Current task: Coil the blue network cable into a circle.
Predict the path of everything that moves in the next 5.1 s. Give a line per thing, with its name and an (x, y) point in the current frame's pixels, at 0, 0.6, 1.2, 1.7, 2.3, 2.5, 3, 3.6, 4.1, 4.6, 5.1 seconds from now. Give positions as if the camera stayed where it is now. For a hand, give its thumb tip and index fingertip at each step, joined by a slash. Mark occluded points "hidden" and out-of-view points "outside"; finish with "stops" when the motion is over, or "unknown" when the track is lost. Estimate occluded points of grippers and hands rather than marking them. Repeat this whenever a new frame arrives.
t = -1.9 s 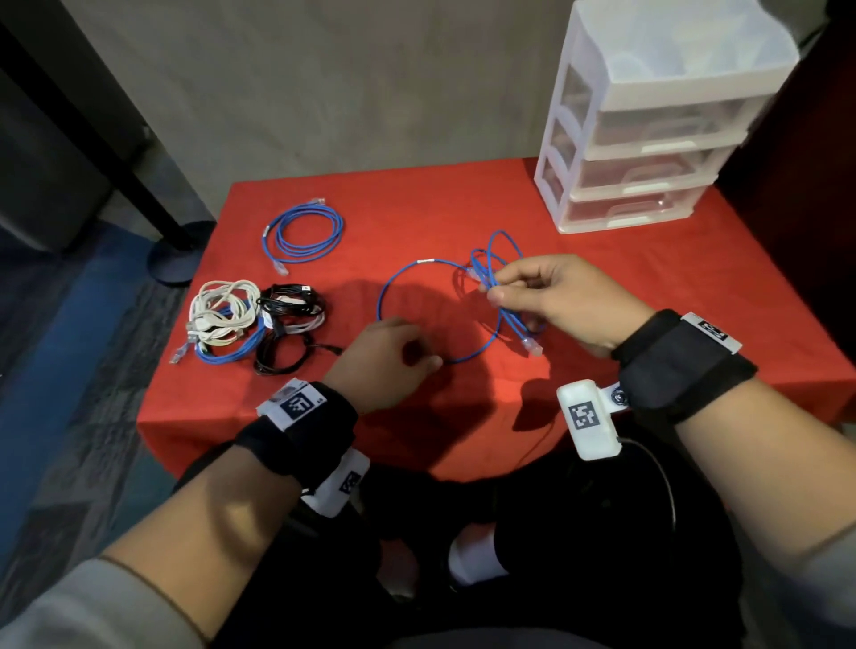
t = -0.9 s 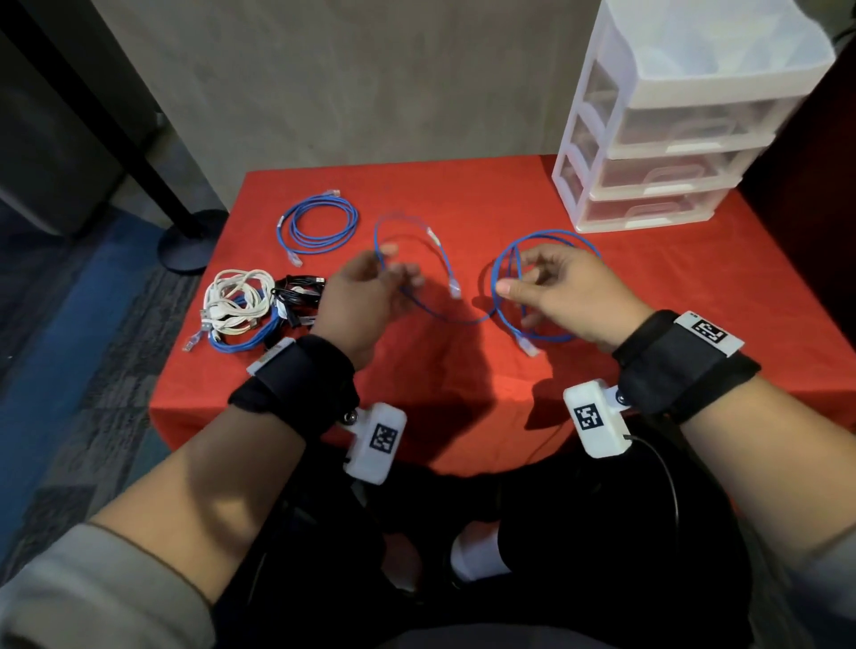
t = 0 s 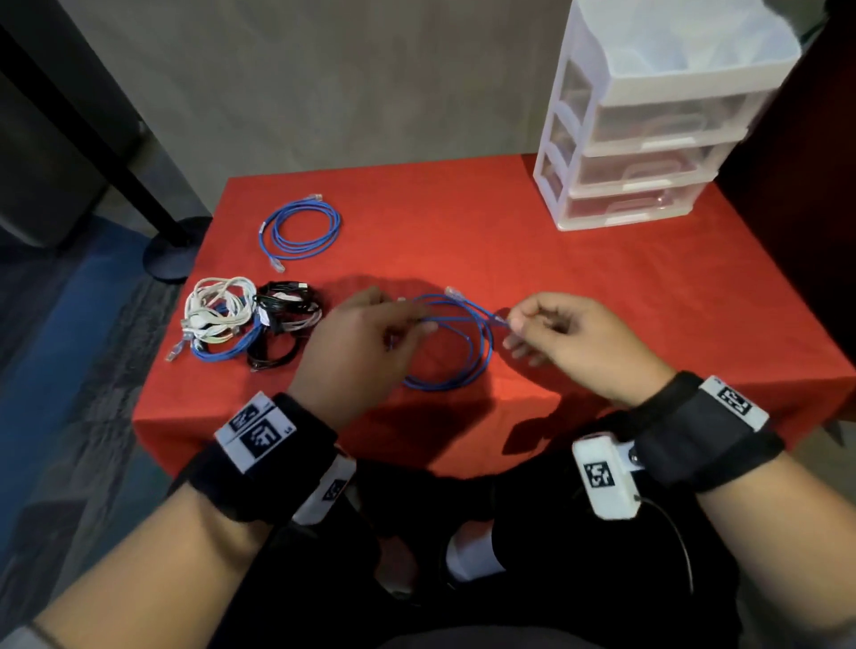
blue network cable: (447, 340) (452, 335) (456, 335) (452, 341) (436, 357) (444, 331) (436, 310) (438, 324) (436, 331) (442, 330) (443, 313)
left hand: (427, 323)/(433, 310) (393, 322)/(406, 314) (406, 327)/(423, 320) (410, 344)/(432, 334) (418, 288)/(421, 327) (392, 275)/(392, 314) (381, 287)/(407, 310) (404, 278)/(417, 290) (407, 277)/(424, 310) (399, 282)/(418, 316) (360, 271)/(383, 290)
right hand: (511, 318)/(511, 332) (503, 331)/(497, 304) (520, 327)/(503, 308) (497, 321)/(472, 308) (489, 315)/(480, 342) (535, 273)/(527, 295) (470, 321)/(462, 326) (463, 317)/(452, 317) (456, 286)/(450, 281) (454, 303)/(465, 308) (466, 313)/(469, 342)

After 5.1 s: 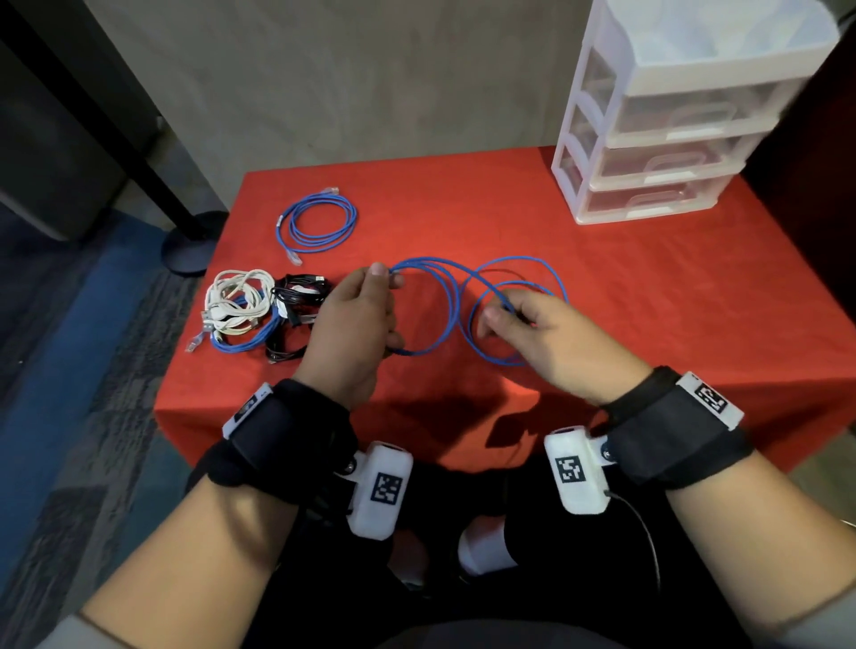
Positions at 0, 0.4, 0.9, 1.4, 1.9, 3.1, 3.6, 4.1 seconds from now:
blue network cable: (461, 306) (455, 284) (445, 304) (451, 323) (433, 312) (448, 333) (446, 331) (401, 292)
left hand: (379, 263)/(402, 283) (398, 280)/(421, 290) (397, 254)/(413, 277) (429, 256)/(451, 285) (396, 252)/(411, 284) (425, 273)/(444, 279) (413, 272)/(420, 301) (341, 235)/(361, 265)
right hand: (485, 306)/(487, 335) (475, 301)/(451, 306) (461, 320)/(452, 322) (469, 285)/(459, 272) (472, 301)/(477, 310) (473, 281)/(471, 303) (453, 293)/(450, 307) (471, 290)/(460, 293)

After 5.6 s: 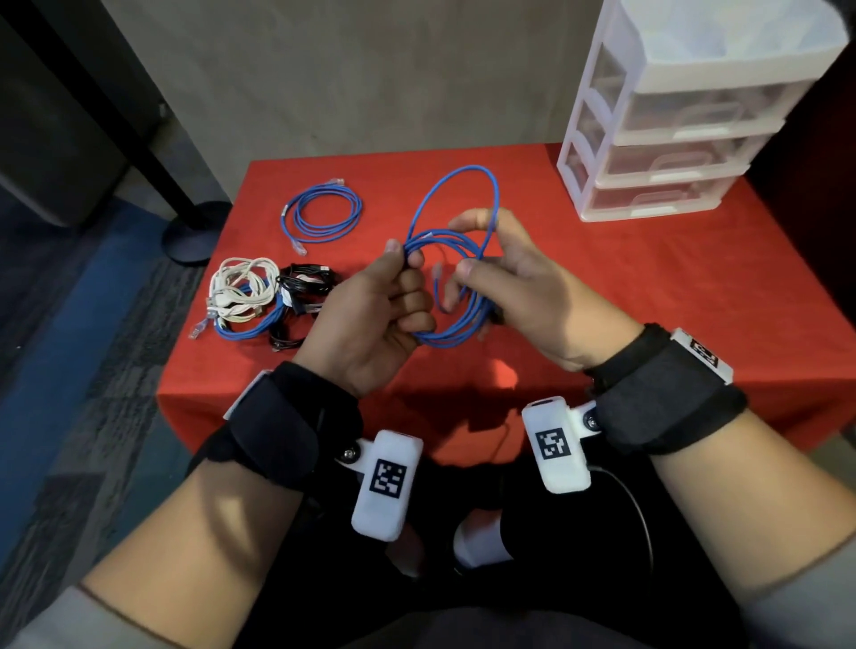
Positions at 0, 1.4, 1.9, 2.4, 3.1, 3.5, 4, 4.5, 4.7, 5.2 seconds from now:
blue network cable: (448, 274) (423, 235) (404, 249) (457, 341) (451, 308) (457, 301) (408, 315) (330, 288) (346, 277) (346, 277)
blue network cable: (324, 213) (324, 213) (324, 213) (324, 213) (324, 213) (324, 213) (324, 213) (324, 213) (324, 213) (347, 216)
left hand: (399, 240)/(418, 262) (361, 232)/(390, 241) (359, 226)/(377, 243) (450, 272)/(463, 265) (429, 258)/(432, 284) (430, 247)/(438, 269) (380, 282)/(382, 302) (306, 266)/(300, 276) (325, 227)/(327, 238) (359, 241)/(342, 241)
right hand: (455, 265)/(450, 234) (444, 278)/(426, 278) (478, 255)/(471, 288) (479, 261)/(472, 275) (461, 296)/(472, 296) (471, 284)/(480, 261) (462, 303)/(466, 296) (458, 325)/(461, 333) (457, 331)/(461, 337) (462, 337)/(461, 337)

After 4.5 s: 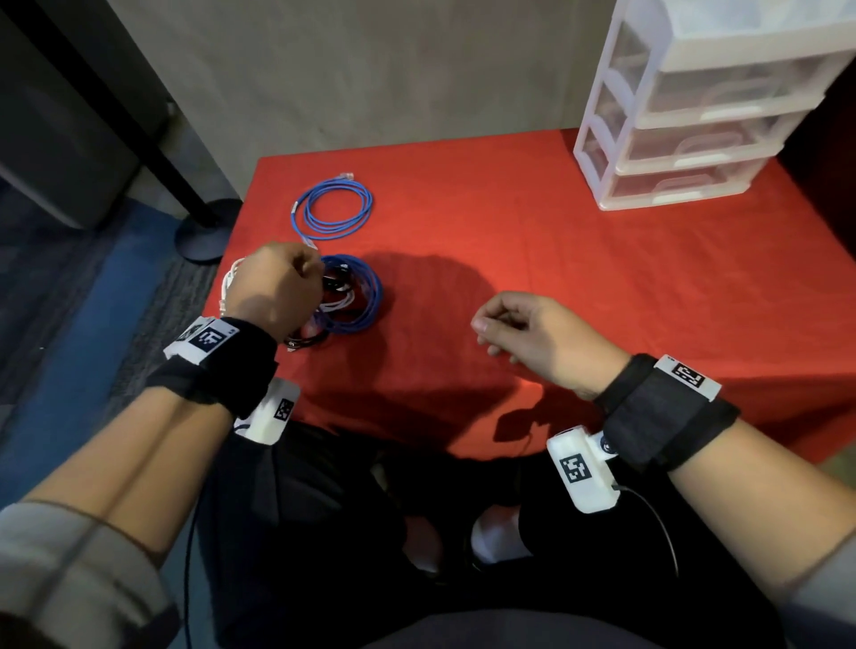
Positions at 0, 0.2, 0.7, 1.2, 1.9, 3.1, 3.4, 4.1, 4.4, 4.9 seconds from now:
blue network cable: (334, 209) (334, 209) (358, 212) (481, 120) (484, 238) (500, 253) (509, 275) (493, 289) (489, 279) (480, 278)
left hand: (317, 265)/(312, 275) (336, 225)/(338, 235) (370, 237)/(353, 237) (434, 145)/(441, 150) (447, 256)/(459, 259) (451, 220)/(479, 216) (459, 263)/(486, 268) (487, 238)/(488, 282) (447, 224)/(445, 271) (427, 237)/(445, 267)
right hand: (475, 323)/(477, 331) (474, 329)/(478, 334) (479, 334)/(478, 335) (518, 281)/(553, 218) (565, 239)/(570, 239) (578, 263)/(557, 244) (551, 262)/(530, 247) (506, 268)/(511, 275) (528, 248)/(538, 266) (515, 261)/(516, 271)

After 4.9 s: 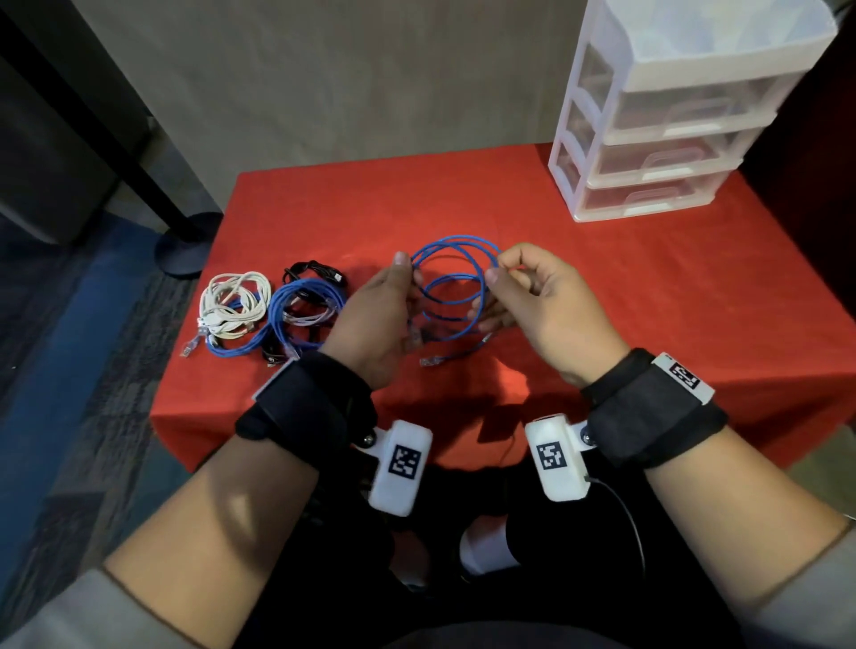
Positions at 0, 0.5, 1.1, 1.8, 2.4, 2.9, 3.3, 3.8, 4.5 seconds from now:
blue network cable: (453, 292) (453, 289) (444, 302) (455, 320) (340, 255) (437, 302) (465, 300) (414, 279) (427, 265)
left hand: (404, 251)/(422, 281) (397, 228)/(418, 260) (394, 269)/(416, 288) (436, 274)/(429, 308) (289, 204)/(310, 244) (422, 235)/(427, 269) (438, 234)/(447, 273) (354, 221)/(372, 251) (369, 230)/(391, 254)
right hand: (490, 273)/(491, 284) (508, 270)/(511, 264) (467, 296)/(457, 297) (492, 253)/(495, 280) (626, 221)/(636, 242) (448, 278)/(448, 251) (465, 257)/(479, 281) (490, 296)/(487, 314) (470, 275)/(450, 299)

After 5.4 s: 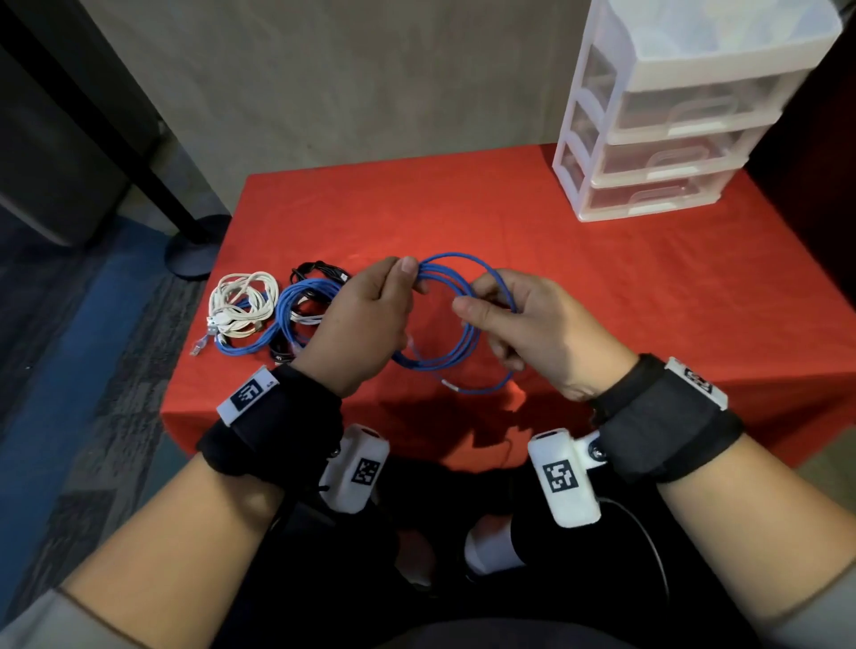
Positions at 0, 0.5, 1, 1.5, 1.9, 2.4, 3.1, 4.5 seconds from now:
blue network cable: (445, 318) (360, 259) (417, 278) (434, 270) (356, 278) (407, 273) (439, 308) (455, 317)
left hand: (409, 256)/(422, 292) (321, 205)/(346, 242) (373, 240)/(394, 273) (381, 230)/(403, 255) (296, 239)/(327, 266) (350, 252)/(379, 270) (404, 246)/(421, 281) (419, 261)/(433, 288)
right hand: (458, 300)/(468, 308) (528, 306)/(538, 322) (484, 247)/(494, 263) (450, 299)/(457, 290) (499, 285)/(494, 304) (436, 297)/(437, 292) (504, 256)/(489, 247) (477, 297)/(480, 268)

